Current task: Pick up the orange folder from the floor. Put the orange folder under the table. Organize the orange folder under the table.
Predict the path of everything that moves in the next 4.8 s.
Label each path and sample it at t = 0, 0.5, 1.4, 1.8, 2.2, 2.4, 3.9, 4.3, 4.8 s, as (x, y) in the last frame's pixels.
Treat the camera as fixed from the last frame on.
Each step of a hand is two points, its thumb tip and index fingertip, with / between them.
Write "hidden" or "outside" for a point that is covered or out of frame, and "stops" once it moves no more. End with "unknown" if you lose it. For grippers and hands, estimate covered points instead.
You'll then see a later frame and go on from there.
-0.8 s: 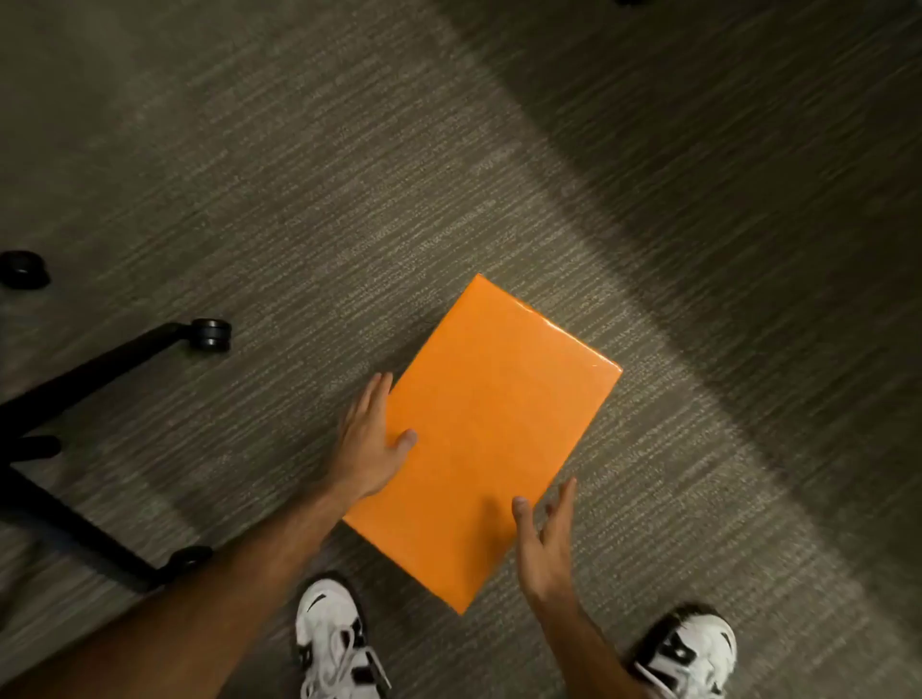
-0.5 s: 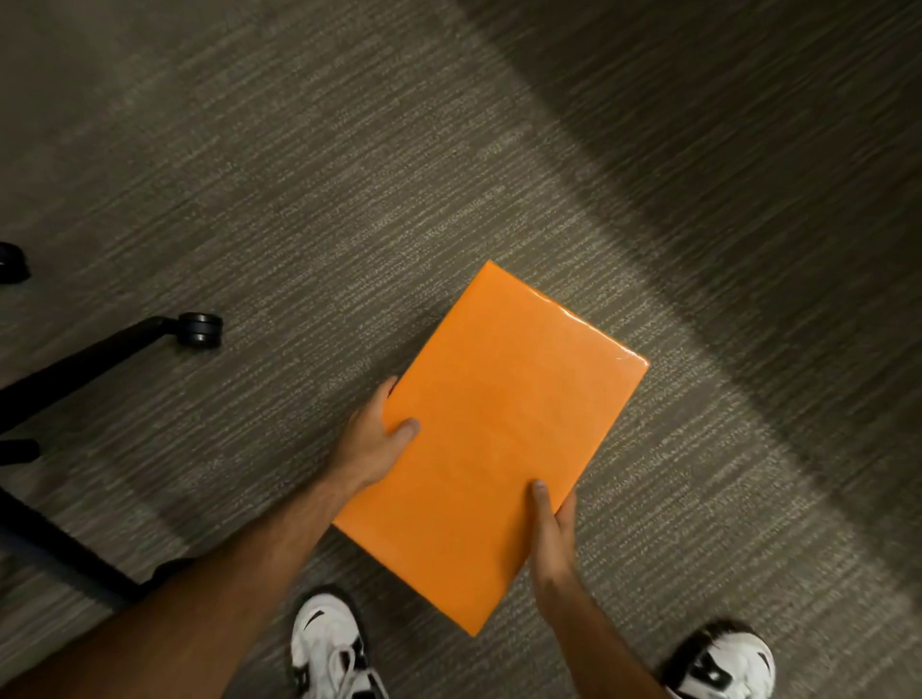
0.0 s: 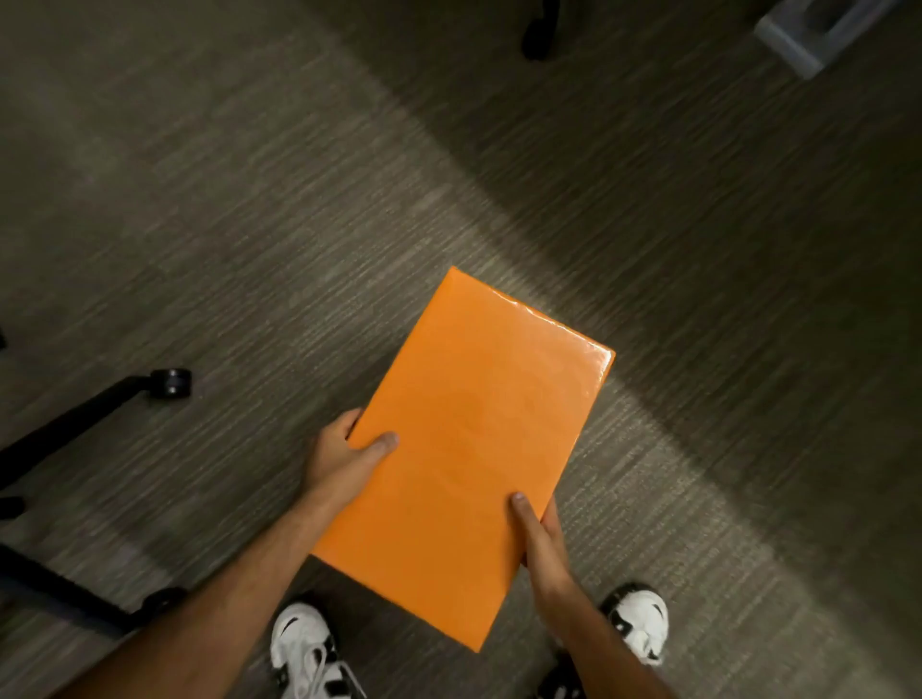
orange box folder: (465, 454) (912, 365) outside (888, 142) (889, 131) (890, 126) outside outside outside
left hand: (394, 430)/(380, 415) (820, 315)/(773, 296) outside unknown
right hand: (513, 492)/(532, 469) outside unknown

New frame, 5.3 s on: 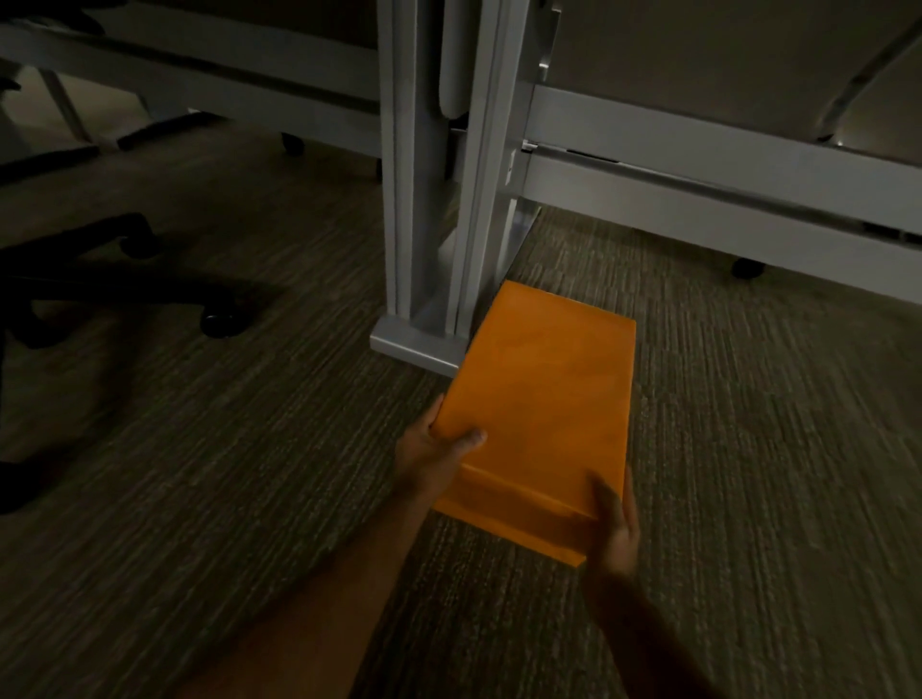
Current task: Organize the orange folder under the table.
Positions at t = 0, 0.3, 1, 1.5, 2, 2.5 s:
orange box folder: (542, 404) (527, 381) (534, 382) (538, 370) (534, 377) (529, 381)
left hand: (486, 433)/(444, 394) (477, 405)/(440, 371) (485, 447)/(454, 369) (483, 440)/(460, 357) (463, 389)/(434, 379) (454, 405)/(442, 406)
right hand: (597, 480)/(619, 464) (581, 451)/(603, 439) (537, 472)/(579, 416) (538, 463)/(576, 400) (556, 453)/(608, 396) (565, 442)/(611, 412)

